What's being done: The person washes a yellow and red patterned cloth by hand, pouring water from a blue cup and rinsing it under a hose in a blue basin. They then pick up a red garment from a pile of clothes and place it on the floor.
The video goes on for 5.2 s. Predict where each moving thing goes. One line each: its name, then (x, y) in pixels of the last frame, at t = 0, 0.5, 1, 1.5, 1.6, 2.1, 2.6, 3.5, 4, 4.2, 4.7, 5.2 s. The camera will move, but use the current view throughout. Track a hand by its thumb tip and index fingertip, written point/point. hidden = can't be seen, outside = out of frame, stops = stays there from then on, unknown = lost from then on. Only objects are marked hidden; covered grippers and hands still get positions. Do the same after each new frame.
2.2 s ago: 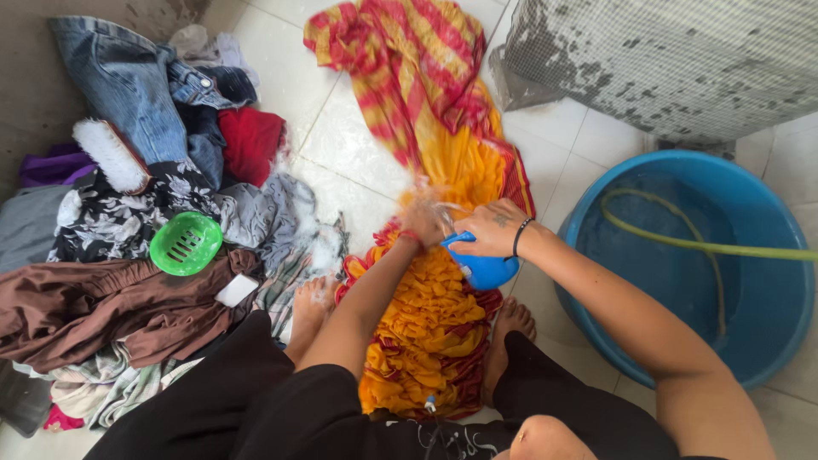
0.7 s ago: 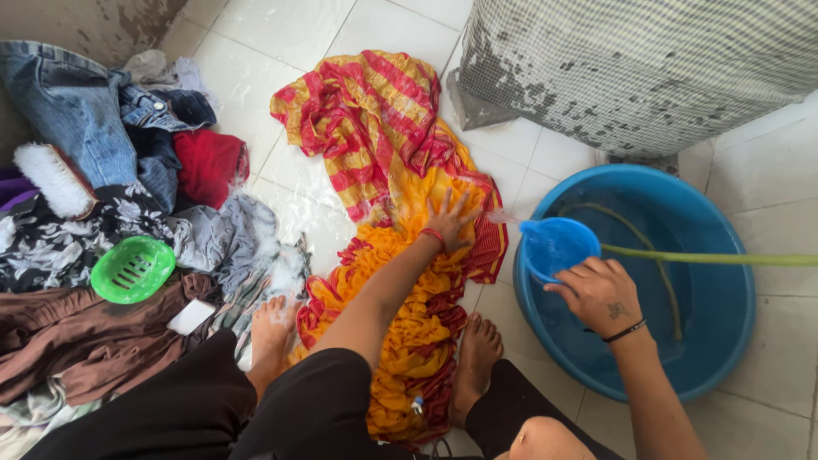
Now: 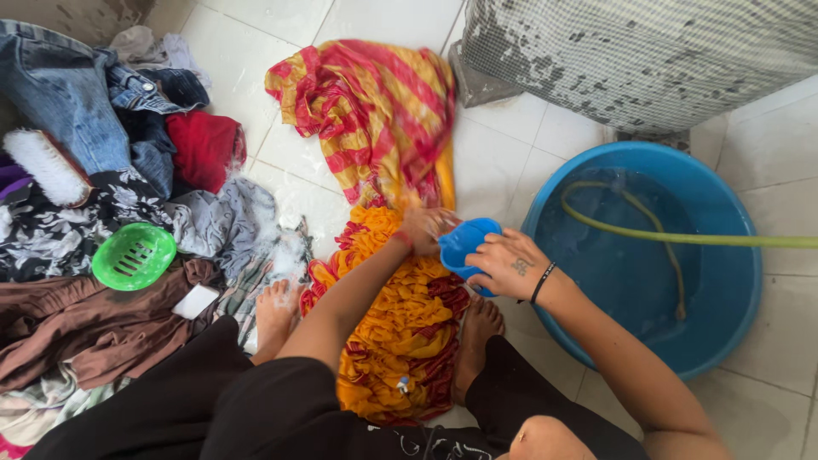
yellow and red patterned cloth: (383, 230) (376, 238) (395, 259) (398, 255) (400, 256) (402, 259) (401, 239) (388, 257) (388, 242) (388, 236) (376, 224) (375, 232)
blue plastic cup: (470, 250) (456, 248) (459, 269) (567, 281) (560, 279) (563, 251) (585, 238) (472, 250) (475, 245) (471, 244) (450, 255) (461, 252)
left hand: (450, 245)/(452, 235) (422, 229)/(419, 193) (414, 226)/(409, 227) (419, 204)/(400, 184) (427, 193)/(410, 175) (421, 98)/(418, 102) (464, 55)/(445, 6) (396, 193)/(399, 183) unknown
right hand: (470, 285)/(475, 269) (437, 253)/(441, 243) (455, 233)/(455, 238) (552, 276)/(566, 262) (552, 288)/(557, 268) (555, 278)/(545, 273) (568, 271)/(581, 266) (475, 285)/(483, 281) (476, 277)/(483, 273) (467, 266)/(476, 265) (435, 239)/(443, 236) (476, 222)/(472, 221)

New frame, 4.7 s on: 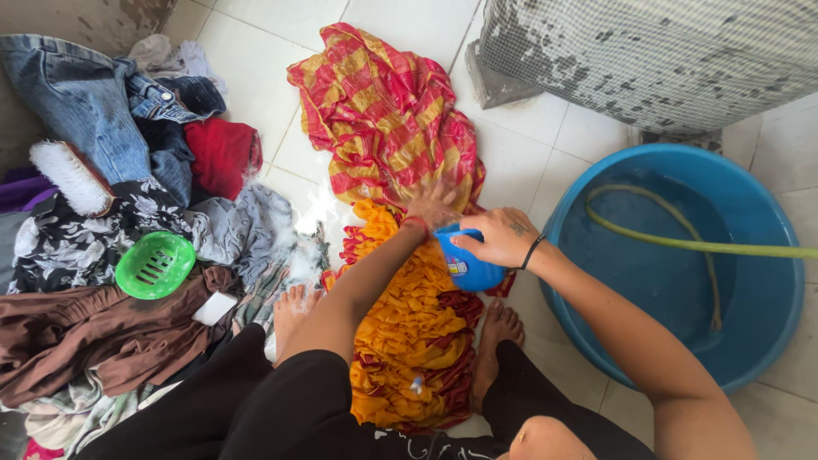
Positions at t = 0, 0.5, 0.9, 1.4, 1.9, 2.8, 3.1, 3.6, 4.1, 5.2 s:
yellow and red patterned cloth: (394, 224) (393, 231) (405, 243) (419, 250) (428, 244) (404, 240) (405, 247) (402, 253) (397, 254) (411, 268)
blue plastic cup: (472, 258) (483, 254) (604, 291) (586, 258) (610, 259) (504, 272) (520, 286) (618, 312) (593, 269) (560, 245)
left hand: (456, 218)/(462, 197) (456, 230)/(467, 203) (454, 232)/(442, 236) (454, 204)/(447, 189) (464, 66)/(453, 61) (459, 238)/(453, 222) (470, 247)/(474, 228) (465, 247)/(456, 247) (462, 247)/(470, 216) (445, 226)/(435, 209)
right hand: (456, 242)/(464, 238) (498, 224)/(494, 222) (590, 310)/(598, 285) (575, 286)/(575, 281) (593, 300)/(611, 287) (483, 261)/(505, 257) (502, 258)/(521, 254) (591, 316)/(596, 303) (582, 302)/(591, 297) (545, 281)/(556, 273)

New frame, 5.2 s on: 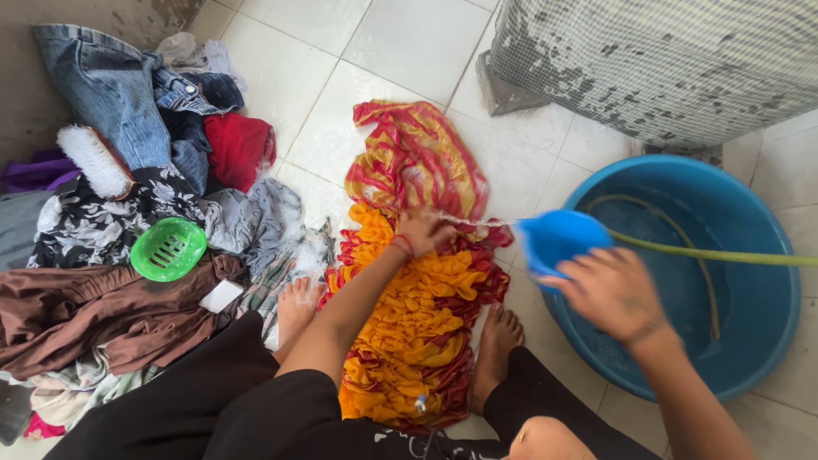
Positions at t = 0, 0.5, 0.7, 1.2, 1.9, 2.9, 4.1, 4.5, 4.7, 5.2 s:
yellow and red patterned cloth: (415, 271) (410, 263) (407, 255) (422, 275) (429, 258) (430, 277) (428, 294) (423, 293) (426, 295) (435, 280)
blue plastic cup: (565, 249) (577, 274) (581, 259) (552, 268) (536, 261) (613, 300) (531, 293) (509, 294) (515, 303) (736, 321)
left hand: (450, 230)/(441, 213) (372, 138)/(372, 136) (333, 125)/(299, 117) (458, 246)/(451, 235) (452, 216)/(448, 198) (465, 227)/(460, 214) (469, 219)/(475, 202) (475, 234)/(470, 207) (473, 231)/(465, 206) (441, 233)/(439, 205)
right hand: (549, 284)/(560, 278) (574, 295)/(575, 295) (574, 285)/(572, 282) (552, 299)/(543, 279) (527, 265)/(523, 255) (591, 308)/(601, 289) (514, 283)/(530, 284) (497, 258)/(507, 264) (503, 271)/(512, 275) (704, 322)/(716, 331)

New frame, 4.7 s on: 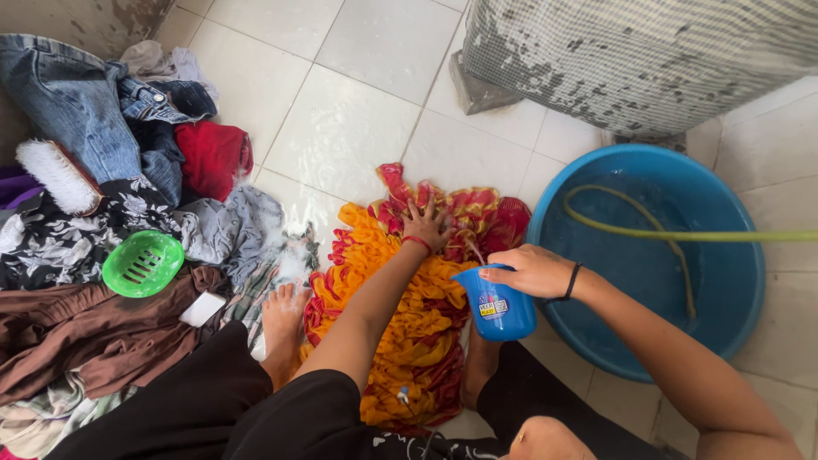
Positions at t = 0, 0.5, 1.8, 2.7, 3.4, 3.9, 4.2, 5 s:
yellow and red patterned cloth: (412, 300) (419, 284) (409, 316) (399, 250) (407, 227) (422, 204) (415, 206) (412, 203)
blue plastic cup: (498, 303) (706, 306) hidden hidden (620, 436) (620, 436) (620, 436) hidden
left hand: (454, 233)/(445, 209) (423, 237)/(419, 209) (411, 309)/(389, 263) (420, 283)/(402, 247) (359, 244)/(349, 248) (393, 238)/(392, 236) (385, 350)/(383, 333) (382, 314)/(382, 298)
right hand: (485, 272)/(494, 276) (677, 309)/(689, 317) (628, 409)/(640, 394) (428, 271)/(419, 240) (435, 237)/(436, 234) (445, 228)/(445, 221) (428, 328)/(427, 323) (439, 288)/(441, 278)

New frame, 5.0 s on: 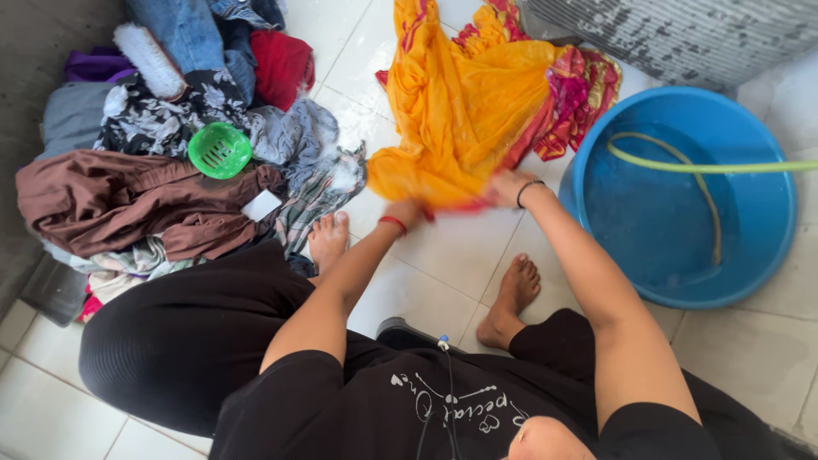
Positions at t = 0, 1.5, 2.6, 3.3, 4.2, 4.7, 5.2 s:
yellow and red patterned cloth: (473, 115) (467, 131) (472, 127) (481, 152) (499, 183) (569, 171) (524, 150)
left hand: (427, 223)/(428, 210) (384, 162)/(380, 170) (400, 191)/(394, 185) (403, 144)/(405, 142) (494, 139)/(501, 135) (566, 171)/(565, 164) (460, 160)/(465, 148)
right hand: (488, 199)/(490, 192) (429, 264)/(431, 264) (424, 150)/(418, 151) (588, 90)/(588, 90) (501, 163)/(514, 137) (809, 112)/(795, 103) (679, 182)/(669, 180)

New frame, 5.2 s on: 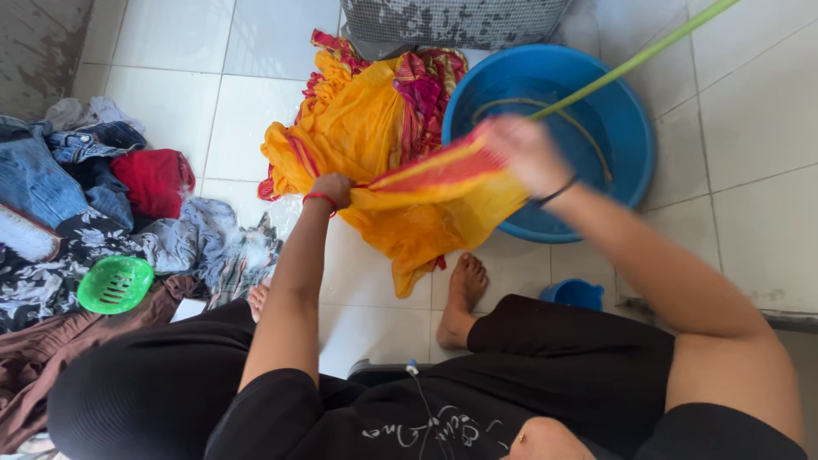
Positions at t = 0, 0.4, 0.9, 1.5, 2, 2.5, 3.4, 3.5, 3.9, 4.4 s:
yellow and red patterned cloth: (383, 166) (370, 153) (377, 111) (413, 114) (411, 125) (411, 107) (465, 112) (466, 112) (474, 103) (503, 103)
left hand: (352, 196)/(353, 185) (341, 177)/(349, 137) (325, 111)/(322, 98) (496, 138)/(510, 122) (517, 178)/(516, 148) (498, 181)/(497, 164) (438, 78)/(420, 57) (447, 94)/(423, 71) (456, 61)/(456, 59) (473, 32)/(466, 38)
right hand: (488, 138)/(484, 140) (411, 239)/(434, 189) (415, 173)/(423, 167) (598, 163)/(597, 148) (539, 174)/(535, 155) (548, 145)/(545, 142) (813, 44)/(781, 45) outside/(798, 39) (816, 33)/(776, 43) outside/(784, 67)

